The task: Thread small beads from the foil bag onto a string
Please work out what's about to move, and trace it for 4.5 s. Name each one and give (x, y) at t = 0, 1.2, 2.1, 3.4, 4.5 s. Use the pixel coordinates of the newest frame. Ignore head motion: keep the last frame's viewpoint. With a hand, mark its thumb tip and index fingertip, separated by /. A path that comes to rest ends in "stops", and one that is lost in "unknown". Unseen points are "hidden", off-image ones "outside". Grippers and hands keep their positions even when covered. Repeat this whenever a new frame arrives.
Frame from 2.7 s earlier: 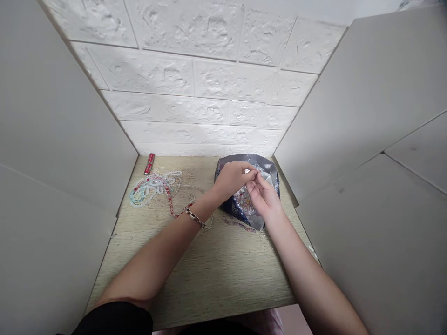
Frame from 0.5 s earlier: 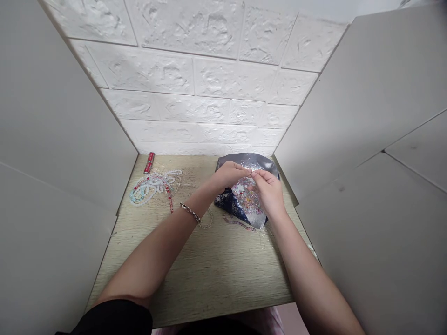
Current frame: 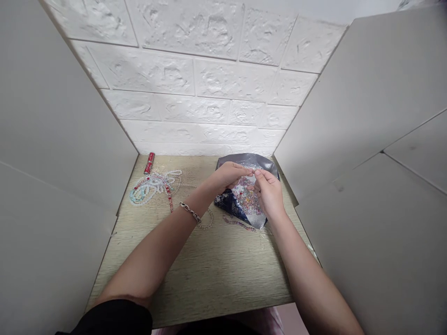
right hand: (256, 171)/(252, 172) (254, 175)/(251, 180) (256, 171)/(254, 180) (260, 173)/(266, 158) (261, 172)/(267, 158)

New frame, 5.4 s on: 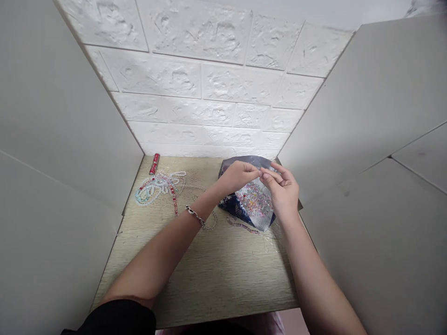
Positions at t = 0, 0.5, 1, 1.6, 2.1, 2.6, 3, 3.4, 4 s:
left hand: (262, 173)/(256, 183) (263, 173)/(254, 184) (263, 173)/(252, 182) (264, 173)/(260, 184) (263, 174)/(259, 183) (263, 174)/(256, 184) (264, 161)/(263, 185) (268, 178)/(264, 189) (266, 190)/(272, 195)
right hand: (265, 175)/(271, 164) (265, 175)/(270, 164) (265, 175)/(270, 164) (261, 178)/(266, 165) (261, 177)/(261, 170) (262, 178)/(259, 180) (264, 178)/(259, 180) (283, 172)/(279, 173) (298, 169)/(295, 173)

